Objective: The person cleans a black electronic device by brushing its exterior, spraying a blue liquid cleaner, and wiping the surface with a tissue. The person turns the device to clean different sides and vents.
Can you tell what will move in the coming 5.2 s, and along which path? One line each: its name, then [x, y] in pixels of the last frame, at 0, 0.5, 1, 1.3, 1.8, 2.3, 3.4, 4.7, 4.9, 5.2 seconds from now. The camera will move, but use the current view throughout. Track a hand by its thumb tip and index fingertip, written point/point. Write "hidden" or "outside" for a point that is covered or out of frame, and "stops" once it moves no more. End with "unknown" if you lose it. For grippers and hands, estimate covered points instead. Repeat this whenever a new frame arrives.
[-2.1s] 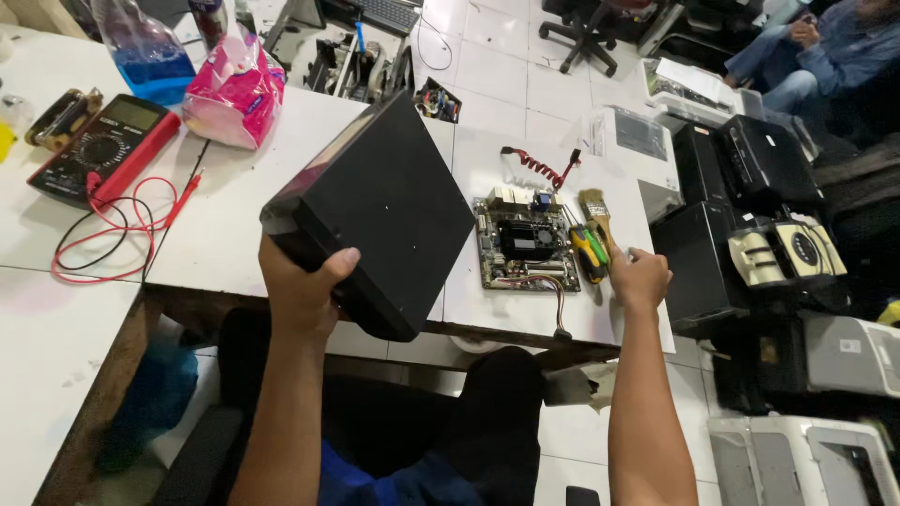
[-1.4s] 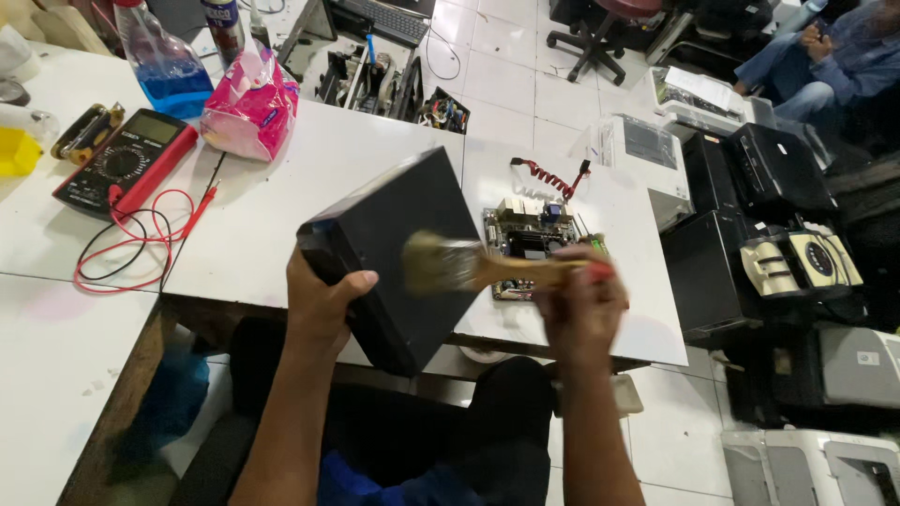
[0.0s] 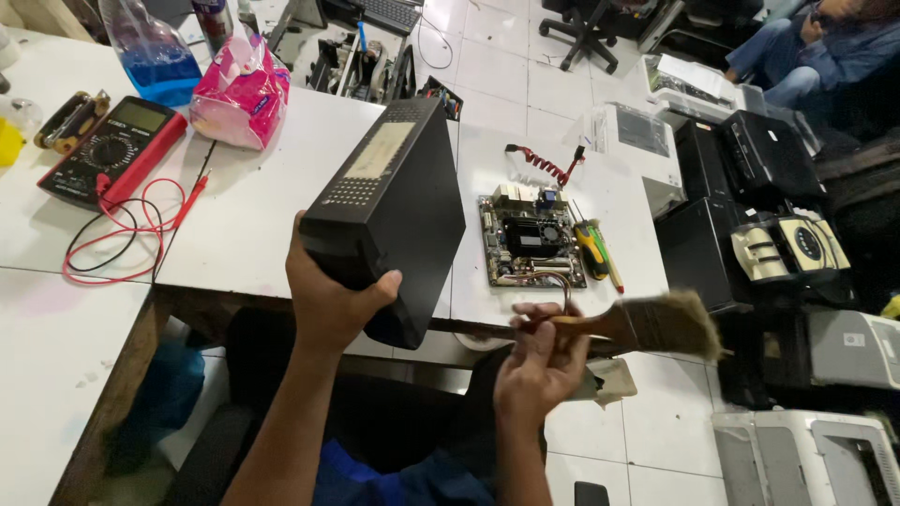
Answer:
black computer case: [387, 218] [420, 229] [398, 227] [399, 231] [389, 235] [393, 244] [399, 265] [427, 335] [428, 347] [445, 336]
wooden paintbrush with red tip: [626, 326] [541, 298] [472, 327] [458, 323] [496, 289] [584, 194] [605, 200] [784, 348] [693, 426] [518, 427]
left hand: [395, 279]/[351, 227] [426, 297]/[384, 243] [368, 273]/[338, 222] [343, 289]/[323, 221] [349, 286]/[329, 227] [361, 302]/[340, 238] [414, 368]/[363, 324] [368, 431]/[343, 373] [368, 444]/[342, 386] [409, 436]/[370, 388]
right hand: [530, 325]/[536, 307] [494, 338]/[482, 337] [500, 361]/[500, 392] [493, 354]/[492, 373] [540, 329]/[524, 342] [621, 238]/[616, 269] [638, 224]/[641, 226] [850, 413]/[854, 414] [754, 427]/[754, 445] [581, 435]/[563, 430]

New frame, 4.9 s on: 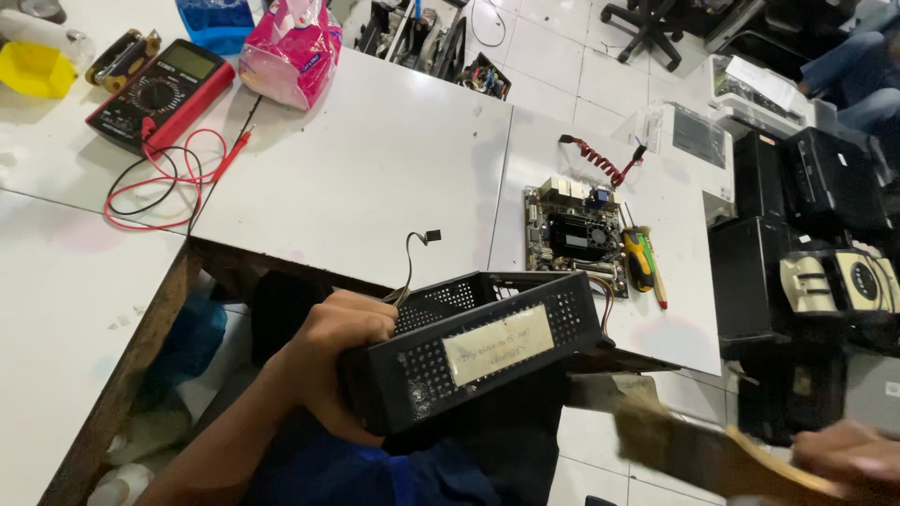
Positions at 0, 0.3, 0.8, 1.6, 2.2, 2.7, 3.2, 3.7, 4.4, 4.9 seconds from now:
black computer case: [471, 349] [487, 337] [452, 291] [446, 284] [451, 260] [428, 255] [437, 298] [457, 294] [476, 309] [447, 296]
wooden paintbrush with red tip: [724, 461] [551, 447] [663, 336] [586, 293] [528, 350] [634, 336] [684, 349] [599, 399] [515, 431] [500, 377]
left hand: [398, 445]/[375, 376] [437, 436]/[401, 380] [383, 359]/[358, 305] [394, 305]/[390, 258] [374, 251]/[377, 248] [300, 252]/[327, 219] [315, 294]/[349, 269] [348, 328]/[348, 280] [409, 311]/[394, 319] [392, 278]/[382, 297]
right hand: [796, 475]/[792, 493] [626, 469]/[604, 459] [754, 388]/[690, 387] [640, 318]/[629, 321] [574, 387]/[576, 375] [682, 386]/[684, 392] [727, 405]/[727, 426] [597, 504]/[596, 492] [547, 448]/[554, 450] [518, 395]/[531, 401]

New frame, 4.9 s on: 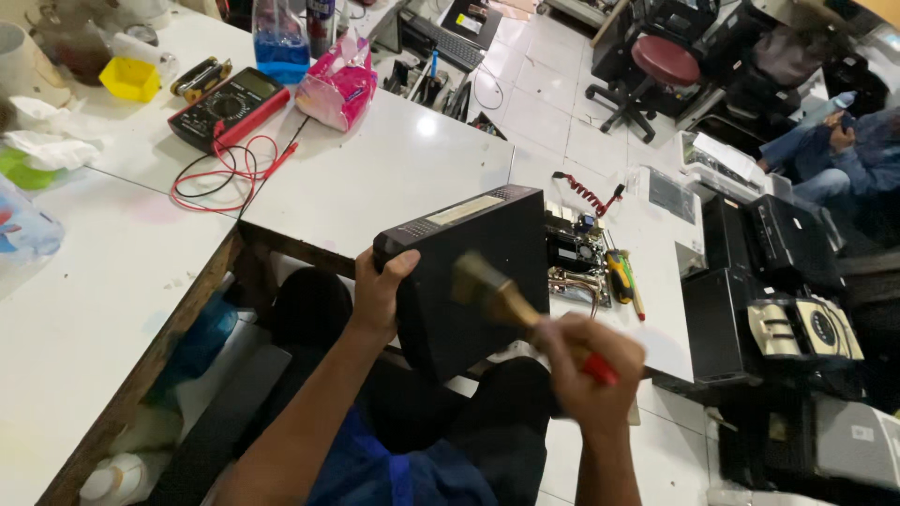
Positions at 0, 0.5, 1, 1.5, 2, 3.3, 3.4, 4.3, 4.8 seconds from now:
black computer case: [464, 278] [463, 271] [467, 274] [462, 270] [453, 281] [349, 253] [364, 262] [373, 287] [411, 193]
wooden paintbrush with red tip: [517, 306] [525, 257] [551, 236] [558, 242] [597, 251] [647, 304] stops
spray bottle of blue cleaner: [281, 39] [281, 39] [281, 39] [281, 39] [281, 39] [281, 39] [281, 39] [335, 24] [514, 327]
left hand: [421, 259]/[409, 277] [417, 243]/[414, 257] [418, 246]/[409, 271] [411, 249]/[399, 271] [381, 247]/[390, 266] [264, 266]/[269, 265] [279, 289]/[271, 288] [281, 295]/[276, 319] [351, 191]/[350, 205]
right hand: [527, 340]/[536, 345] [525, 304]/[529, 304] [551, 271]/[552, 276] [563, 273]/[563, 280] [621, 263]/[617, 276] [430, 135]/[458, 97] [375, 86]/[405, 43] outside [509, 282]/[509, 253]

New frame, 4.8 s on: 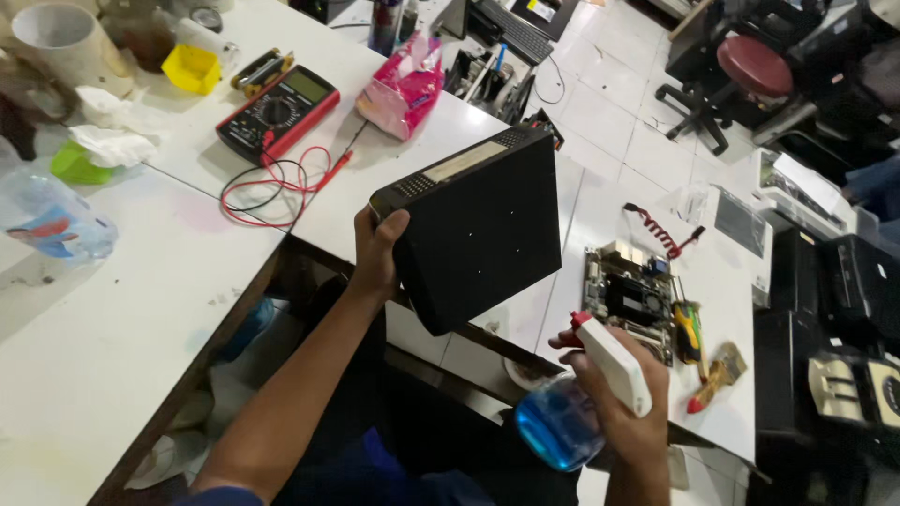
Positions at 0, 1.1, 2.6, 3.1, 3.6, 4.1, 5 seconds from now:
black computer case: [471, 228] [519, 211] [413, 278] [415, 276] [419, 280] [430, 272] [421, 196]
spray bottle of blue cleaner: [574, 408] [564, 449] [342, 7] [345, 47] stops
white tissue: hidden hidden hidden hidden [420, 45] [434, 37] [463, 41]
left hand: [407, 221]/[404, 233] [451, 190]/[452, 205] [331, 280]/[352, 270] [324, 278]/[368, 269] [328, 274]/[369, 264] [338, 266]/[372, 254] [323, 168]/[365, 170]
right hand: [577, 362]/[578, 322] [584, 408]/[594, 388] outside [412, 18]/[419, 20] [416, 65]/[428, 77] [432, 26]/[438, 31] [506, 6]/outside

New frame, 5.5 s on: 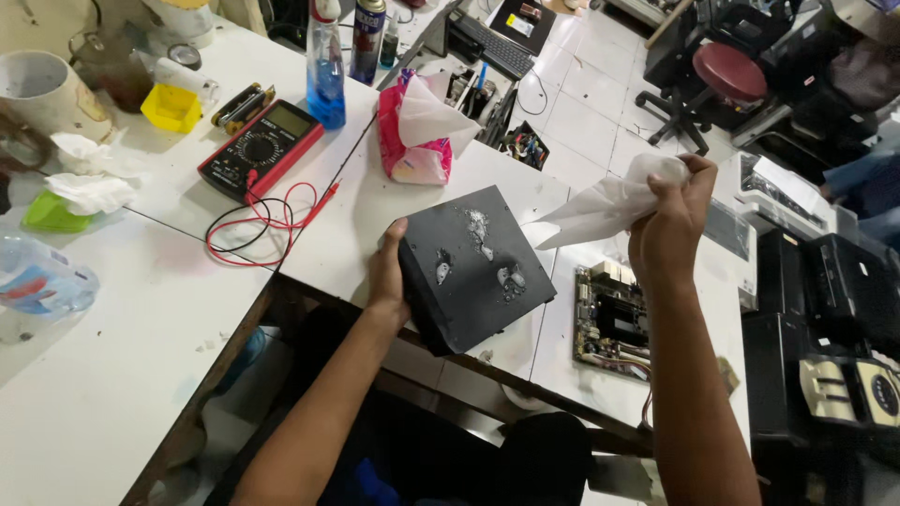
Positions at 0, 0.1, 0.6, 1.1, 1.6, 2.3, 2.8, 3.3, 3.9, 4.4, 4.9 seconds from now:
black computer case: [472, 271] [475, 274] [478, 277] [482, 279] [486, 280] [498, 284] [491, 288] [503, 279] [497, 284] [501, 279] [502, 279]
white tissue: [612, 204] [602, 215] [571, 254] [513, 297] [492, 284] [524, 226] [489, 252] [466, 280] [474, 238] [459, 277] [464, 334]
left hand: [413, 220]/[405, 233] [418, 219]/[401, 231] [426, 233]/[411, 229] [452, 219]/[452, 219] [449, 212]/[458, 225] [450, 218]/[458, 230] [448, 222]/[457, 232] [442, 221]/[454, 228] [425, 228]/[447, 228] stops
right hand: [659, 185]/[682, 172] [650, 203]/[676, 185] [605, 236]/[629, 205] [530, 321]/[510, 295] [506, 311]/[493, 311] [520, 250]/[522, 245] [487, 260]/[488, 231] [474, 303]/[464, 291] [476, 258]/[474, 251] [467, 304]/[463, 299] [468, 349]/[462, 345]

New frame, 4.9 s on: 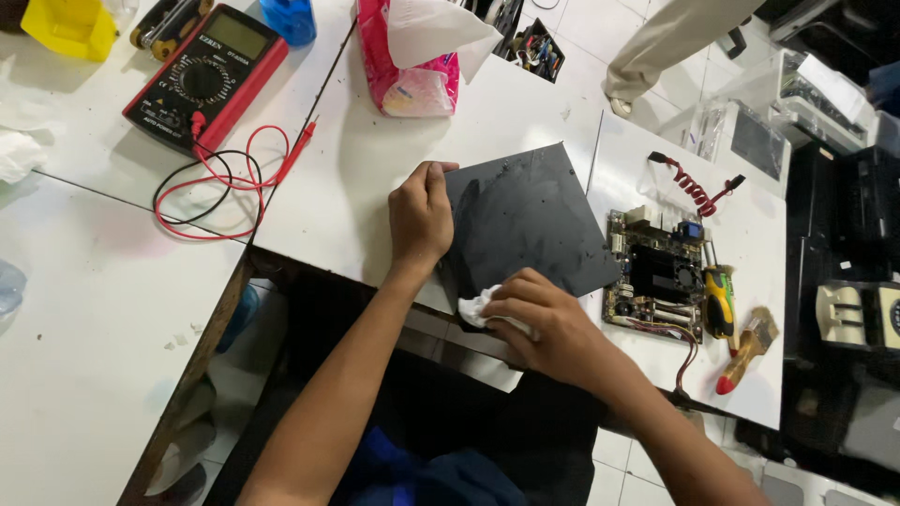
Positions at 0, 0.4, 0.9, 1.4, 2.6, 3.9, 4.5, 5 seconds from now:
black computer case: [523, 236] [544, 243] [542, 244] [545, 245] stops
white tissue: [481, 308] [472, 289] [522, 200] [472, 216] [597, 186] [616, 315] [598, 282] [509, 289]
left hand: [432, 174]/[459, 178] [483, 153]/[502, 166] [496, 279]/[471, 163] [495, 286]/[475, 167] [504, 286]/[494, 171] [510, 238]/[497, 170] [503, 231]/[488, 168] [502, 230]/[485, 168]
right hand: [486, 325]/[479, 322] [482, 301]/[480, 299] [530, 224]/[528, 214] [484, 226]/[479, 219] [588, 213]/[591, 207] [618, 332]/[619, 326] [596, 316]/[597, 302] [540, 319]/[531, 307]

